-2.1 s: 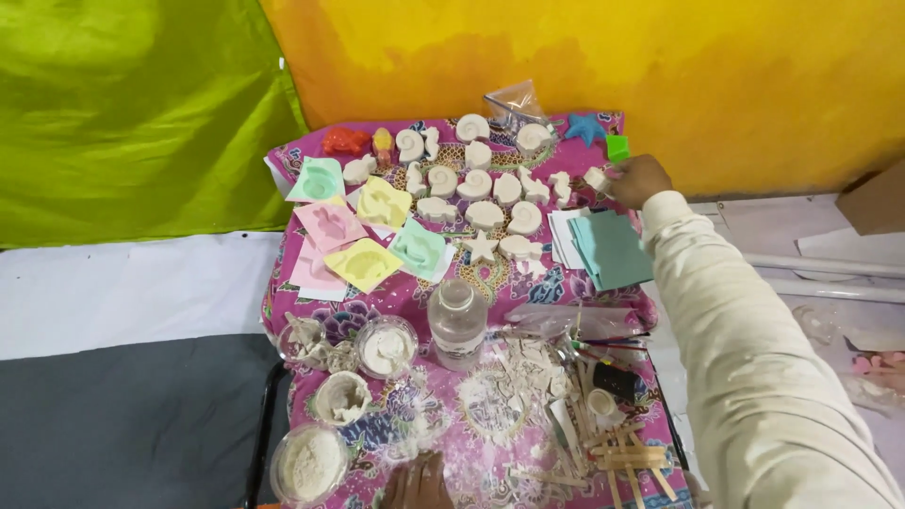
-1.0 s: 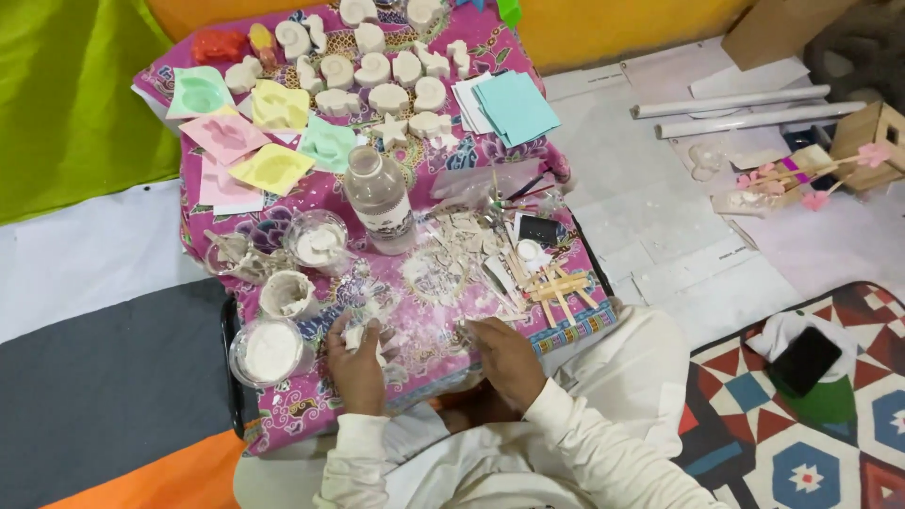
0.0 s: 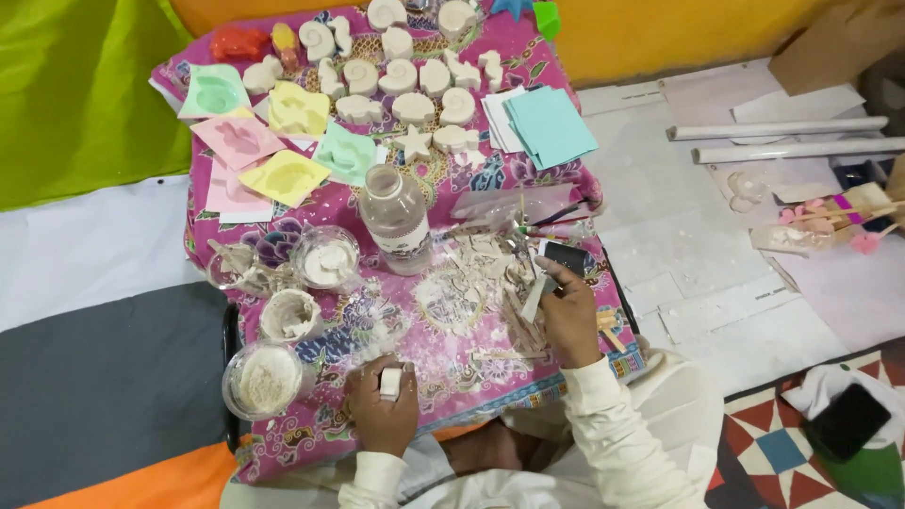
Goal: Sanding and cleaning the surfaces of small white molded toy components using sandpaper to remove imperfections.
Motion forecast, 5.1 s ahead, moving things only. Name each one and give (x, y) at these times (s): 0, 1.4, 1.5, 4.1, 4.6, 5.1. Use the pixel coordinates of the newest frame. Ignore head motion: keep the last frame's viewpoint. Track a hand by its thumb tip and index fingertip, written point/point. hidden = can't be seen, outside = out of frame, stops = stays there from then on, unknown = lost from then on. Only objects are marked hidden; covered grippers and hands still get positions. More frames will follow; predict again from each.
white plaster fish figure: (390, 382) (405, 392) (404, 397) hidden hidden hidden
small gray sandpaper piece: (534, 297) (498, 358) (498, 362) hidden hidden (494, 368)
right hand: (542, 299)/(535, 262) (510, 355)/(508, 333) (509, 356)/(506, 335) unknown

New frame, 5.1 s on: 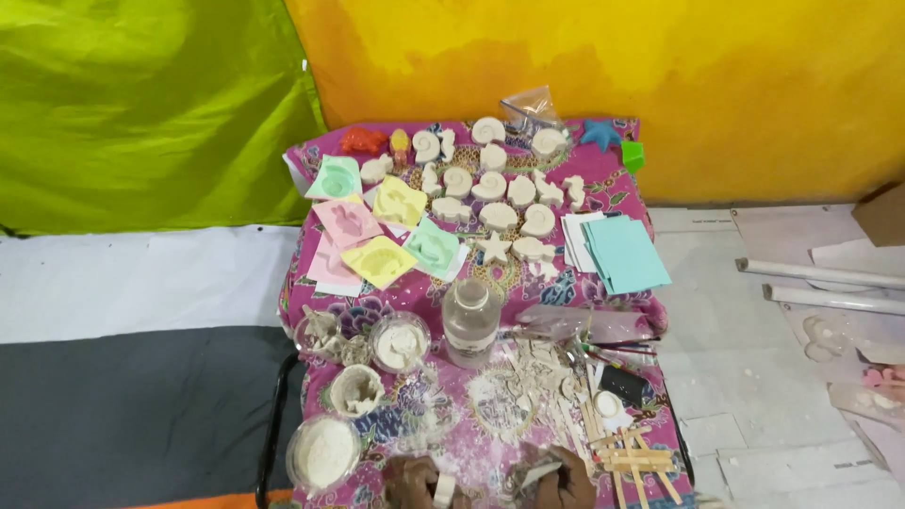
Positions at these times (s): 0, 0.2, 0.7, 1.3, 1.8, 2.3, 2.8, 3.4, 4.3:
white plaster fish figure: hidden (448, 468) (475, 422) (498, 424) (500, 424) (486, 396) (500, 387) (495, 408) (458, 457)
small gray sandpaper piece: (539, 474) (550, 459) (572, 433) (565, 443) (557, 444) (549, 447) (546, 449) (555, 440) (543, 442)
right hand: (552, 475)/(551, 454) (555, 460)/(557, 440) (578, 442)/(573, 444) (567, 451)/(569, 452) (562, 451)/(562, 460) (554, 450)/(556, 455) (551, 454)/(553, 451) (557, 445)/(556, 433) (552, 443)/(547, 447)

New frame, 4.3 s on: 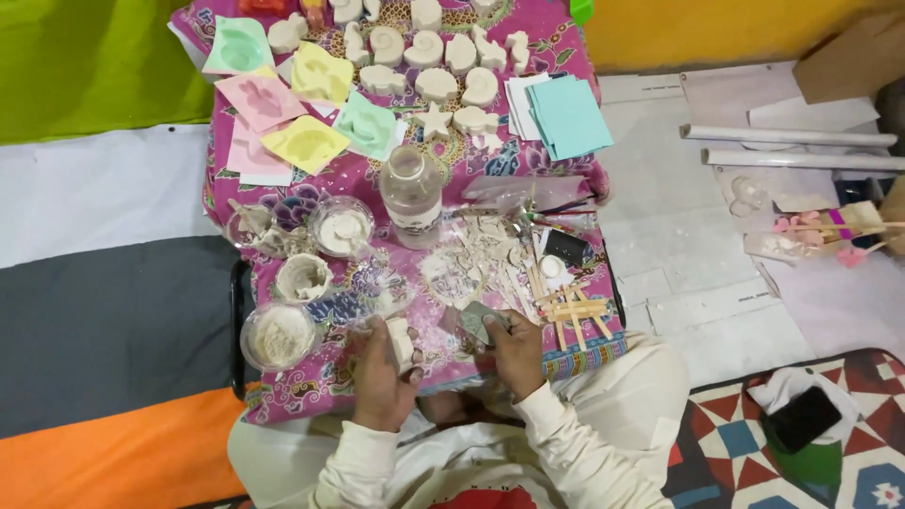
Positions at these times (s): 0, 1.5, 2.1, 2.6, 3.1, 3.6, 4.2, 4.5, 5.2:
white plaster fish figure: (399, 342) (423, 337) (422, 342) (431, 344) (437, 330) (444, 338) (431, 333) stops
small gray sandpaper piece: (481, 321) (487, 300) (451, 331) (453, 354) (444, 367) (487, 288) (479, 323) (464, 335) (497, 288)
left hand: (374, 324)/(397, 321) (393, 341)/(417, 307) (404, 355)/(421, 313) (414, 356)/(425, 313) (420, 355)/(431, 311) (420, 357)/(431, 312) (408, 348)/(409, 308) (415, 350)/(414, 298) (398, 355)/(422, 307)
right hand: (488, 321)/(484, 325) (503, 310)/(487, 303) (466, 365)/(438, 339) (478, 369)/(451, 339) (466, 385)/(441, 348) (493, 320)/(477, 294) (494, 341)/(477, 322) (482, 352)/(459, 337) (511, 314)/(497, 289)

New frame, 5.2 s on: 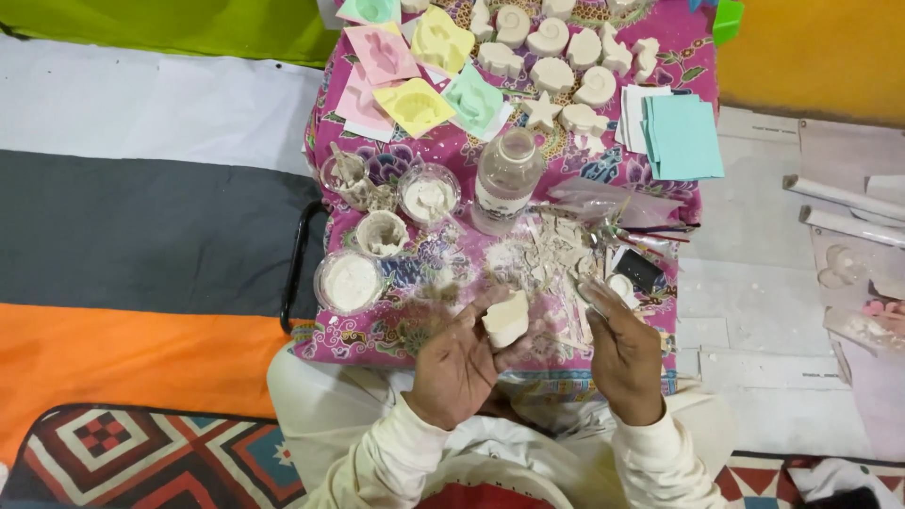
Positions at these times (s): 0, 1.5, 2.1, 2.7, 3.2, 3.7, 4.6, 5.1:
white plaster fish figure: (506, 320) (497, 325) (508, 333) (507, 349) (495, 340) (481, 342) (487, 344) (501, 327)
small gray sandpaper piece: (581, 291) (523, 325) (583, 292) (568, 334) (576, 335) (584, 334) (576, 326) (572, 322)
left hand: (475, 330)/(504, 290) (505, 344)/(506, 310) (516, 379)/(518, 311) (505, 355)/(510, 321) (472, 323)/(507, 292) (456, 297)/(509, 300) (474, 309)/(497, 316) (475, 318)/(507, 292)
right hand: (589, 320)/(582, 292) (533, 349)/(520, 316) (582, 306)/(582, 290) (562, 343)/(552, 327) (563, 349)/(559, 333) (572, 345)/(568, 327) (542, 327)/(530, 296) (581, 330)/(592, 313)

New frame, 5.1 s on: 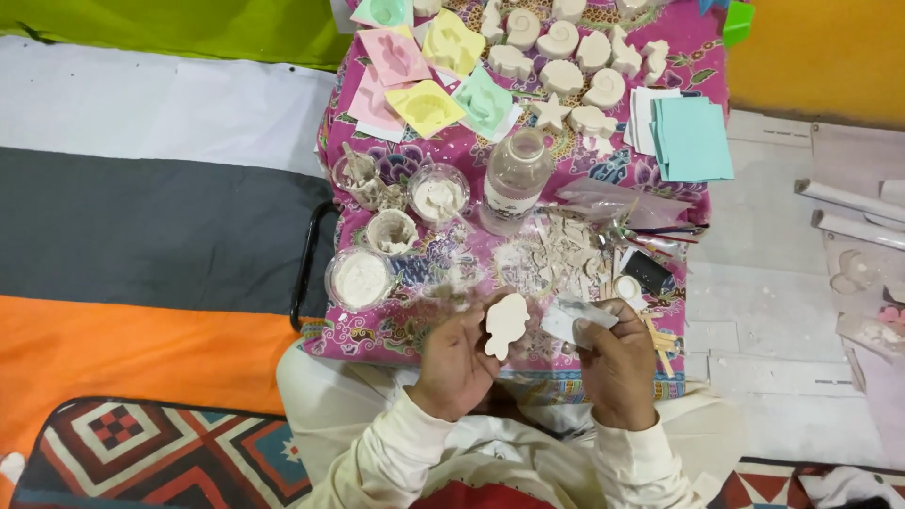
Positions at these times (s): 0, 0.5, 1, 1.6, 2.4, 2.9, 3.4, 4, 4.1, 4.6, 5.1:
white plaster fish figure: (506, 324) (517, 331) (520, 337) (518, 326) (496, 327) (501, 331) (509, 333) (526, 345) (530, 352) (531, 355) (531, 340)
small gray sandpaper piece: (577, 320) (532, 321) (536, 319) (591, 298) (602, 322) (605, 333) (604, 337) (591, 354) (575, 342) (564, 345) (555, 339)
left hand: (480, 314)/(512, 289) (502, 329)/(520, 291) (506, 335)/(523, 298) (490, 326)/(514, 296) (483, 318)/(506, 291) (483, 314)/(509, 296) (491, 322)/(501, 303) (518, 350)/(516, 306) (525, 362)/(524, 304) (528, 365)/(531, 310) (529, 343)/(530, 291)
right hand: (586, 327)/(597, 311) (544, 354)/(535, 323) (565, 361)/(539, 333) (604, 331)/(595, 297) (607, 337)/(627, 314) (611, 340)/(623, 316) (608, 345)/(618, 327) (580, 374)/(584, 359) (577, 372)/(572, 349) (569, 373)/(558, 354) (560, 350)/(551, 335)

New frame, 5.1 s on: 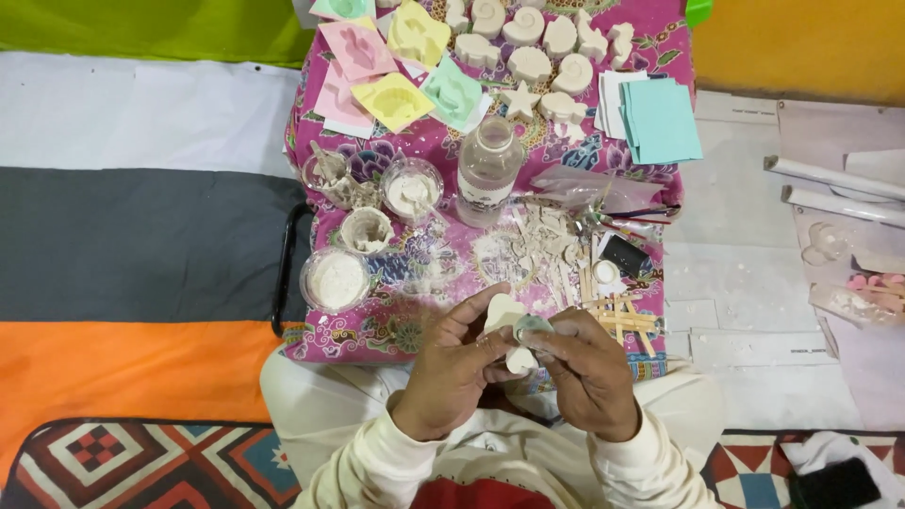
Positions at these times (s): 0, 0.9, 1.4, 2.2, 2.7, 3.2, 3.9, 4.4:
white plaster fish figure: (509, 332) (512, 231) (515, 245) (476, 275) (482, 292) (483, 294) (489, 296) (473, 291)
small gray sandpaper piece: (532, 329) (584, 229) (625, 234) (528, 313) (514, 325) (516, 328) (520, 331) (558, 296)
left hand: (506, 336)/(506, 284) (488, 212)/(507, 192) (546, 273)/(529, 212) (461, 283)/(480, 250) (479, 298)/(487, 263) (482, 302)/(491, 268) (491, 304)/(497, 272) (445, 265)/(497, 267)
right hand: (538, 340)/(527, 326) (604, 238)/(588, 232) (605, 241)/(619, 232) (536, 336)/(535, 296) (517, 343)/(522, 308) (525, 342)/(522, 308) (525, 347)/(522, 313) (548, 306)/(562, 292)

